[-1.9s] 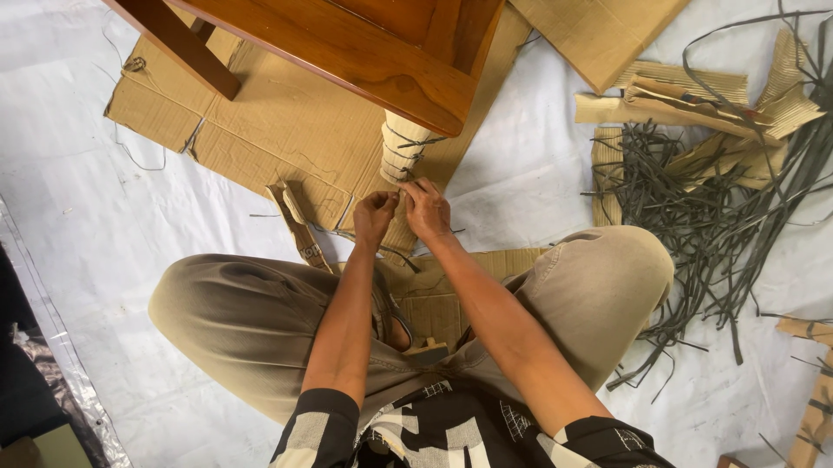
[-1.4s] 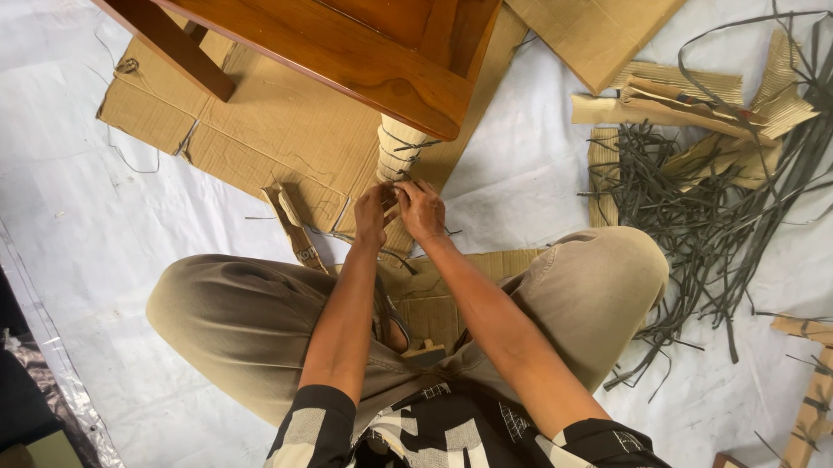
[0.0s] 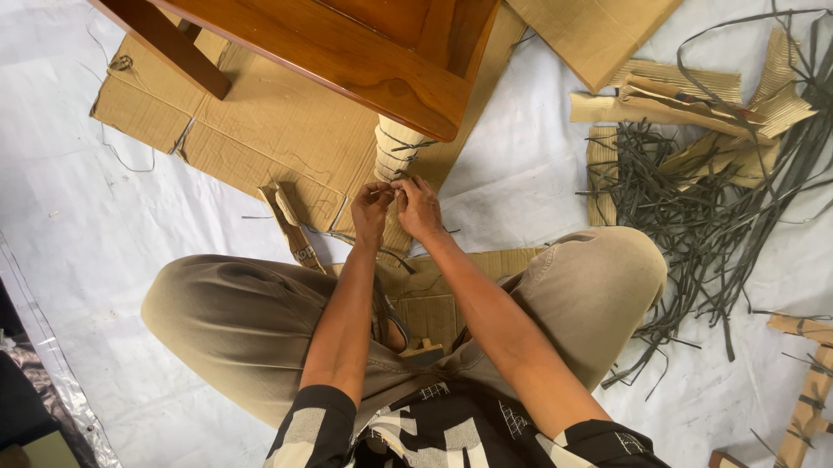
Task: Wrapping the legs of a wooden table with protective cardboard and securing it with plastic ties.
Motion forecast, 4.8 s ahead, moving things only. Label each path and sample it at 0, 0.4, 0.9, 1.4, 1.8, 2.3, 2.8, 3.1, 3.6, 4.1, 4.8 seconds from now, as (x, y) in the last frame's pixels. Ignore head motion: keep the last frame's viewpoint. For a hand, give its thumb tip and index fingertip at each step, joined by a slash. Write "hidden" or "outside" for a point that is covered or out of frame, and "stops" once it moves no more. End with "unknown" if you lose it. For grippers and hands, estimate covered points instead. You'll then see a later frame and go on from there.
narrow folded brown cardboard strip: (292, 229) (292, 229) (292, 229) (292, 229) (292, 229) (292, 229) (285, 231) (305, 221) (333, 218) (384, 228) (510, 197)
black plastic tie: (389, 255) (389, 255) (389, 255) (389, 255) (389, 255) (389, 255) (370, 257) (372, 258) (445, 176) (411, 189) (555, 141)
left hand: (390, 191)/(387, 183) (387, 192)/(388, 186) (391, 183)/(386, 183) (388, 188)/(385, 182) (381, 185)/(380, 178) (366, 183)/(363, 176) (310, 235)/(281, 234) (315, 238)/(299, 229) (330, 233)/(322, 225) (379, 233)/(376, 227) (450, 182)/(445, 170)
right hand: (397, 192)/(392, 188) (395, 193)/(391, 187) (399, 184)/(409, 182) (396, 193)/(406, 187) (417, 207)/(417, 199) (421, 222)/(423, 219) (387, 242)/(389, 239) (377, 243)/(386, 247) (451, 176)/(432, 184) (409, 195)/(417, 202) (506, 145)/(521, 157)

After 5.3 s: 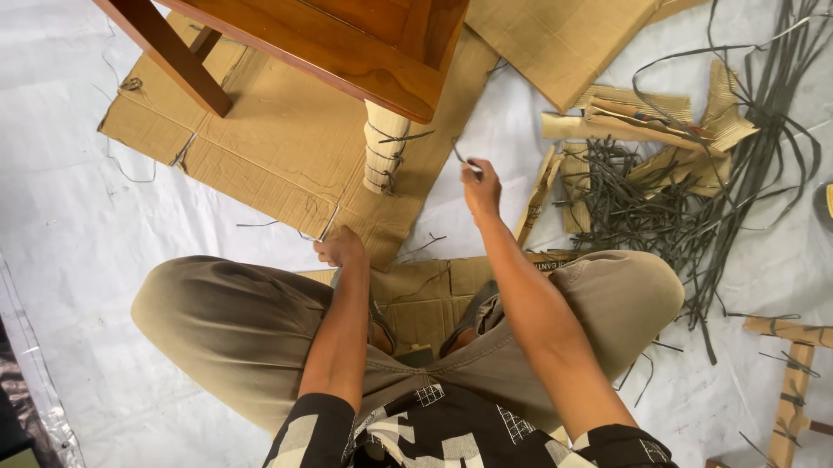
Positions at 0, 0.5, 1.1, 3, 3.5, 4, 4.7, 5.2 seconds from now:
varnished wooden chair: (338, 34) (336, 40) (275, 53) (218, 50) (314, 52) (322, 56) (335, 67) (342, 76)
large flat cardboard sheet: (289, 135) (295, 144) (275, 153) (370, 170) stops
black plastic tie: (465, 161) (415, 151) (314, 167) hidden outside (481, 5) (495, 4) (508, 44)
left hand: (344, 229)/(319, 239) (347, 229)/(344, 237) (253, 226)/(250, 229) (56, 110)/outside (129, 109)/(71, 38) (134, 112)/(85, 42) (182, 148)/(120, 83) (145, 141)/(123, 93)
right hand: (461, 166)/(467, 161) (385, 166)/(399, 149) (290, 197)/(306, 160) unknown

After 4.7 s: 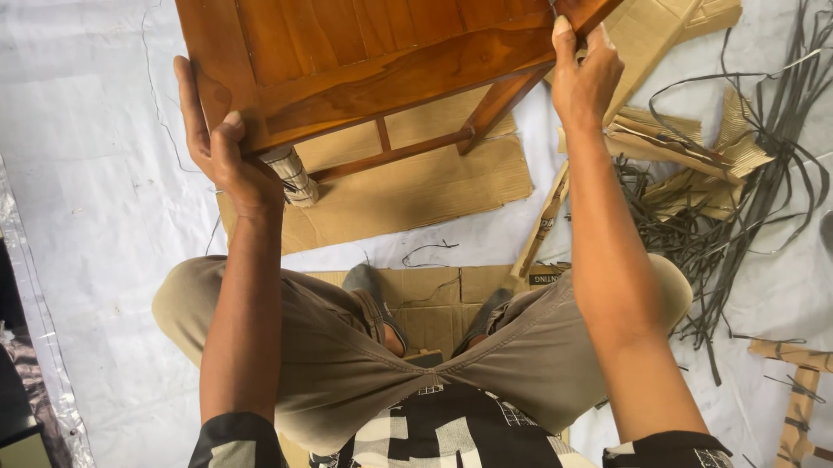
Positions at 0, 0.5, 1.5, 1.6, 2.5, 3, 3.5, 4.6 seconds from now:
black plastic tie: (554, 10) (562, 49) (505, 243) (507, 235) (607, 183) (585, 168) (583, 165) (522, 215)
long pale cardboard strip: (664, 149) (664, 149) (664, 149) (664, 149) (664, 149) (664, 149) (678, 165) (596, 231)
cardboard strip with red and blue print: (672, 138) (672, 138) (672, 138) (672, 138) (672, 138) (672, 138) (686, 155) (604, 215)
left hand: (235, 128)/(183, 59) (200, 118)/(182, 68) (476, 283)/(477, 271) (478, 284)/(479, 271) (474, 271)/(475, 241) (478, 276)/(475, 242) (484, 273)/(480, 239) (490, 258)/(487, 241)
right hand: (561, 24)/(565, 34) (571, 73)/(565, 89) (522, 268)/(517, 266) (530, 262)/(526, 260) (636, 199)/(632, 196) (627, 182)/(622, 176) (624, 178)/(622, 177) (544, 242)/(540, 241)

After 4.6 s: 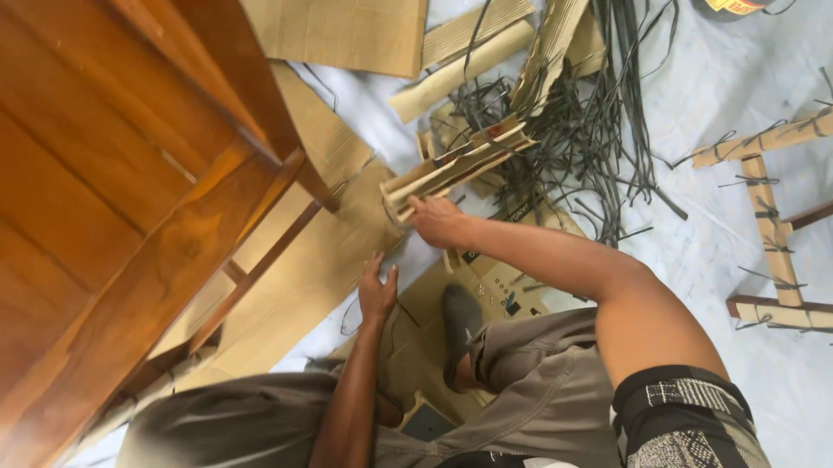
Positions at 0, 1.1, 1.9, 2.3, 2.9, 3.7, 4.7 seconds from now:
black plastic tie: (391, 211) (391, 200) (350, 268) (319, 252) (280, 265) (279, 252) (280, 268)
long pale cardboard strip: (462, 175) (427, 186) (330, 277) (267, 285) (251, 265) (258, 256) (252, 269)
cardboard strip with red and blue print: (458, 155) (444, 168) (416, 162) stops
left hand: (396, 268)/(383, 253) (369, 268)/(368, 257) (313, 300)/(306, 283) (236, 321)/(238, 310) (204, 305)/(206, 297) (250, 290)/(224, 277) (262, 294)/(230, 273)
right hand: (428, 220)/(427, 218) (404, 234)/(408, 213) (397, 249)/(384, 240) (335, 224)/(322, 221) (301, 235)/(287, 215) (300, 226)/(283, 200) (308, 252)/(282, 230)

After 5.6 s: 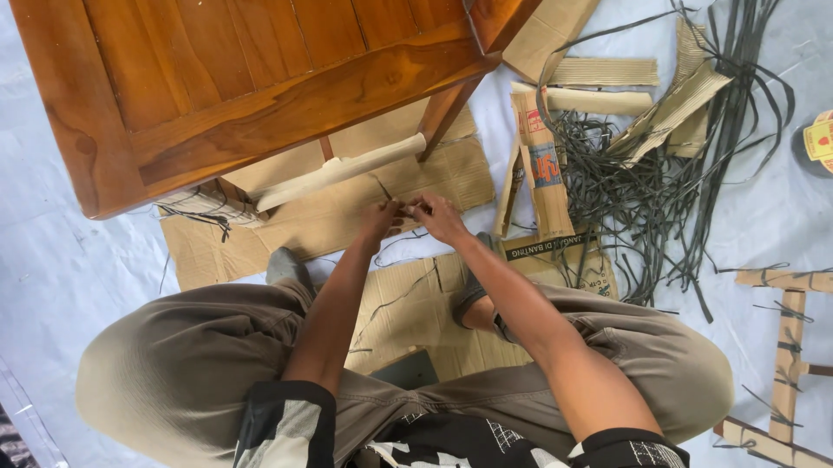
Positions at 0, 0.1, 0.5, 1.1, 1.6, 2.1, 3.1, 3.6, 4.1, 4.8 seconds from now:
black plastic tie: (394, 202) (397, 207) (417, 222) (436, 219) (403, 198) (407, 210) (416, 168) (414, 167) (421, 170) (414, 176)
long pale cardboard strip: (342, 172) (342, 172) (342, 172) (346, 177) (348, 186) (346, 193) (343, 199) (343, 198) (346, 201) (343, 207)
left hand: (396, 198)/(402, 208) (394, 196)/(400, 202) (419, 215)/(419, 220) (400, 167)/(399, 136) (403, 173)/(397, 166) (411, 165)/(397, 161) (409, 168)/(401, 168) (396, 166)/(406, 158) (397, 171)/(407, 159) (396, 174)/(401, 163)
right hand: (411, 211)/(411, 206) (412, 215)/(412, 211) (409, 191)/(410, 193) (423, 188)/(422, 187) (419, 155)/(418, 160) (417, 150)/(416, 166) (424, 156)/(422, 161) (423, 147)/(415, 161) (440, 167)/(429, 180) (413, 183)/(419, 167)

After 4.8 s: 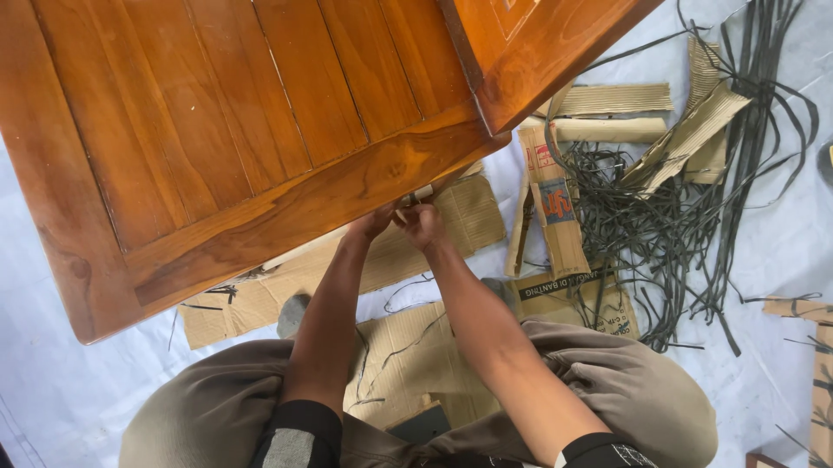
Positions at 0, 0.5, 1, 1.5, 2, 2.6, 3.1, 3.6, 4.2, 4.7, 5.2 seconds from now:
left hand: (391, 200)/(396, 188) (393, 197)/(388, 196) (407, 192)/(396, 196) (398, 197)/(410, 195) (390, 203)/(408, 196) (390, 204)/(396, 195) (375, 201)/(384, 190) (382, 202)/(375, 192) (415, 198)/(399, 198) (396, 195)/(386, 198) (388, 193)/(386, 194)
right hand: (407, 212)/(413, 195) (406, 211)/(405, 210) (416, 212)/(414, 205) (408, 215)/(408, 211) (413, 215)/(408, 212) (416, 201)/(424, 203) (410, 208)/(409, 198) (411, 209)/(407, 206) (410, 203)/(409, 202) (413, 212)/(414, 210) (415, 212)/(415, 212)

